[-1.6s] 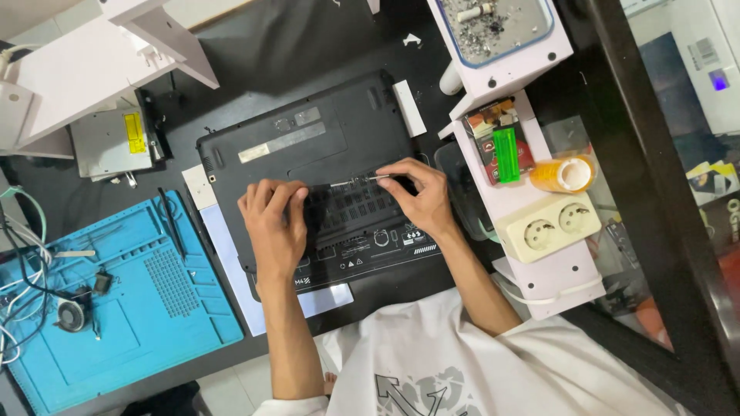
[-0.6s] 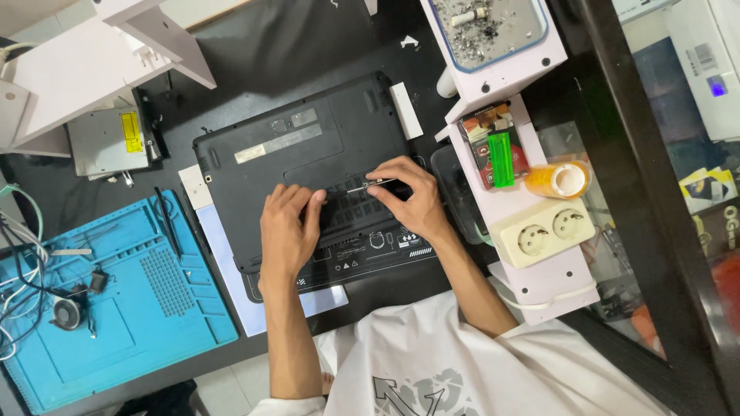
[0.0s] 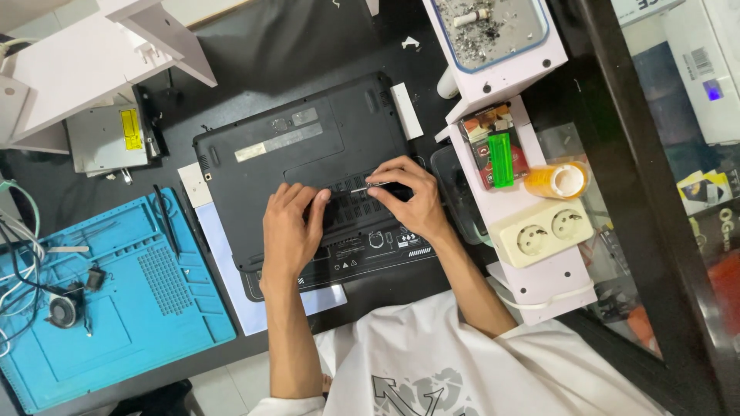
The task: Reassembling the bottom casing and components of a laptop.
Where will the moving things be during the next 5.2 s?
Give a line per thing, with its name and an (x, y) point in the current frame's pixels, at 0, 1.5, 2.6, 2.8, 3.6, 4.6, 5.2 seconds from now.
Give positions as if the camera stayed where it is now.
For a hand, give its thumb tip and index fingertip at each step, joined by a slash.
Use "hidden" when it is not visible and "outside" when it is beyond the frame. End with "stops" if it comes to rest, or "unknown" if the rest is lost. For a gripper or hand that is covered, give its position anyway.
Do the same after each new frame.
black-handled precision screwdriver: (345, 194) (339, 206) (320, 196) (327, 194) (351, 168) (367, 164) (359, 169)
left hand: (326, 193)/(320, 201) (316, 210)/(313, 218) (297, 198)/(290, 195) (307, 194)/(295, 197) (323, 185)/(329, 170) (331, 178)/(332, 168) (330, 174)/(333, 159)
right hand: (371, 192)/(372, 180) (395, 177)/(396, 171) (376, 190)/(381, 184) (375, 189)/(378, 182) (366, 194)/(364, 171) stops

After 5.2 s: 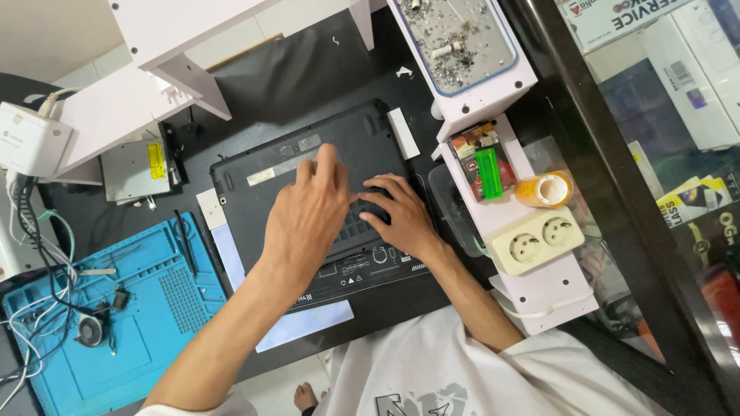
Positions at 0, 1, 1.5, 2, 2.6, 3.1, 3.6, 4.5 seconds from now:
black-handled precision screwdriver: (351, 193) (353, 191) (340, 194) (314, 228) (329, 232) stops
left hand: (325, 199)/(327, 185) (327, 192)/(325, 187) (314, 206)/(314, 198) (298, 234)/(294, 239) (314, 232)/(314, 244) stops
right hand: (363, 217)/(362, 197) (363, 217)/(362, 197) (363, 219)/(361, 197) (359, 225)/(355, 202) (362, 226)/(358, 217) (359, 233)/(356, 222) stops

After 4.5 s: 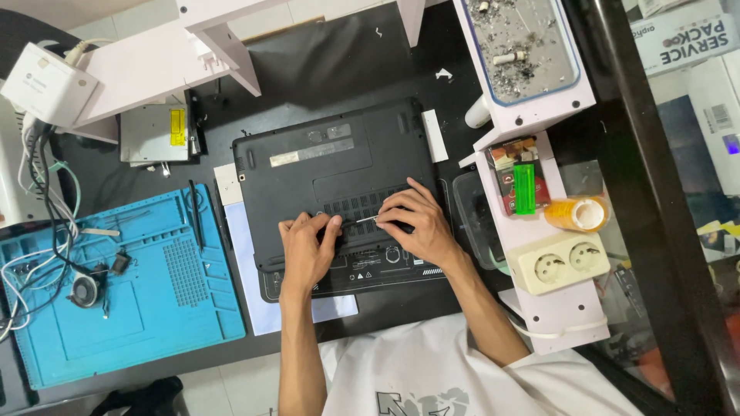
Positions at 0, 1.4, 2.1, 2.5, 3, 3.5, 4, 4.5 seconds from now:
right hand: (381, 225)/(381, 220) (397, 205)/(398, 200) (377, 224)/(376, 214) stops

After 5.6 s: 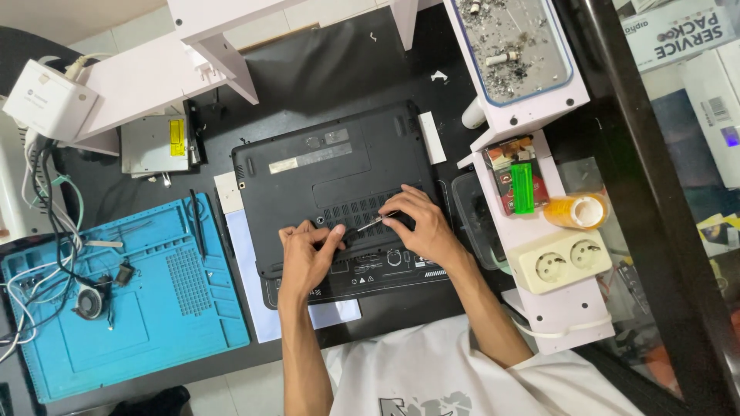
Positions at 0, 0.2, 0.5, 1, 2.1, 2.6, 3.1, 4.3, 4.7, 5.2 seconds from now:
black-handled precision screwdriver: (355, 231) (355, 229) (355, 231) (354, 233) (349, 229) (342, 230) (338, 226) (424, 172) (431, 169) (436, 170)
left hand: (344, 229)/(339, 245) (344, 229)/(338, 244) (344, 231)/(339, 243) (343, 232)/(337, 243) (335, 229)/(331, 240) (326, 227)/(326, 243) (321, 227)/(316, 236) (417, 170)/(403, 169) (421, 170)/(411, 165) (415, 175)/(410, 167)
right hand: (383, 223)/(383, 213) (385, 221)/(383, 208) (384, 223)/(385, 215) (381, 225)/(384, 218) (396, 206)/(396, 204) (401, 204)/(406, 197) (397, 207)/(401, 202) (423, 208)/(424, 200) stops

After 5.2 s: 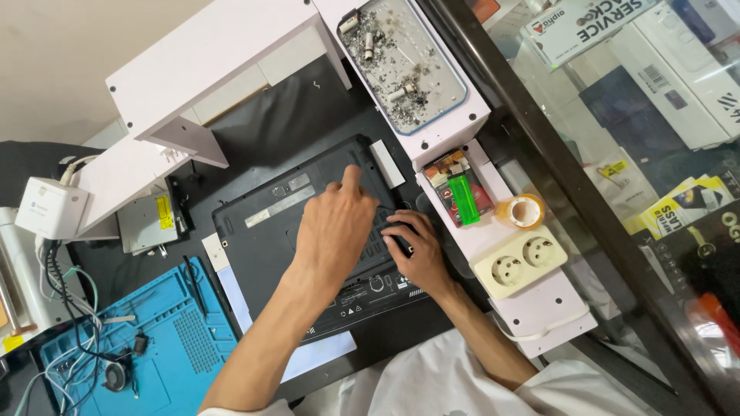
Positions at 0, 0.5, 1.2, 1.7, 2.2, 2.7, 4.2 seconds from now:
black-handled precision screwdriver: (379, 207) hidden hidden (341, 219) (320, 266) (326, 288) (332, 296)
left hand: (360, 216)/(353, 209) (369, 213)/(373, 198) (355, 216)/(353, 212) (326, 225)/(321, 221) (298, 266)/(293, 277) (303, 288)/(307, 301) (309, 292)/(318, 307)
right hand: (387, 239)/(386, 233) (387, 239)/(389, 233) (387, 239)/(387, 233) (388, 238)/(389, 226) (381, 243)/(381, 235) (359, 272)/(356, 262) (369, 290)/(362, 280)

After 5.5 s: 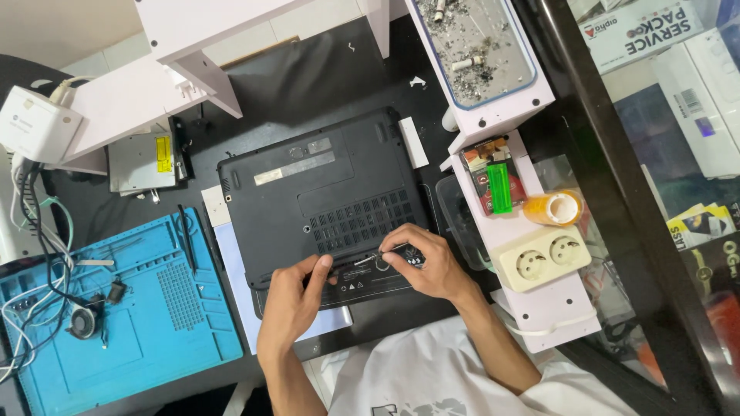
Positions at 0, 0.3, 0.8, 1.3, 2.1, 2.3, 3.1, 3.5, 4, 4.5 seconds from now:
black-handled precision screwdriver: (349, 266) (352, 268) (354, 267) (357, 265) (346, 252) (346, 249) (338, 218) (365, 176) (391, 163) (402, 175)
left hand: (327, 255)/(329, 278) (328, 255)/(330, 277) (332, 255)/(333, 281) (344, 264)/(332, 282) (328, 257)/(323, 263) (330, 257)/(323, 258) (326, 224)/(314, 221) (350, 179)/(343, 175) (379, 161)/(373, 158) (391, 172)/(385, 169)
right hand: (387, 257)/(389, 248) (388, 257)/(389, 246) (387, 260)/(388, 253) (389, 252)/(387, 247) (406, 221)/(403, 220) (404, 221)/(402, 220) (401, 223)/(413, 195) (403, 222)/(402, 201) stops

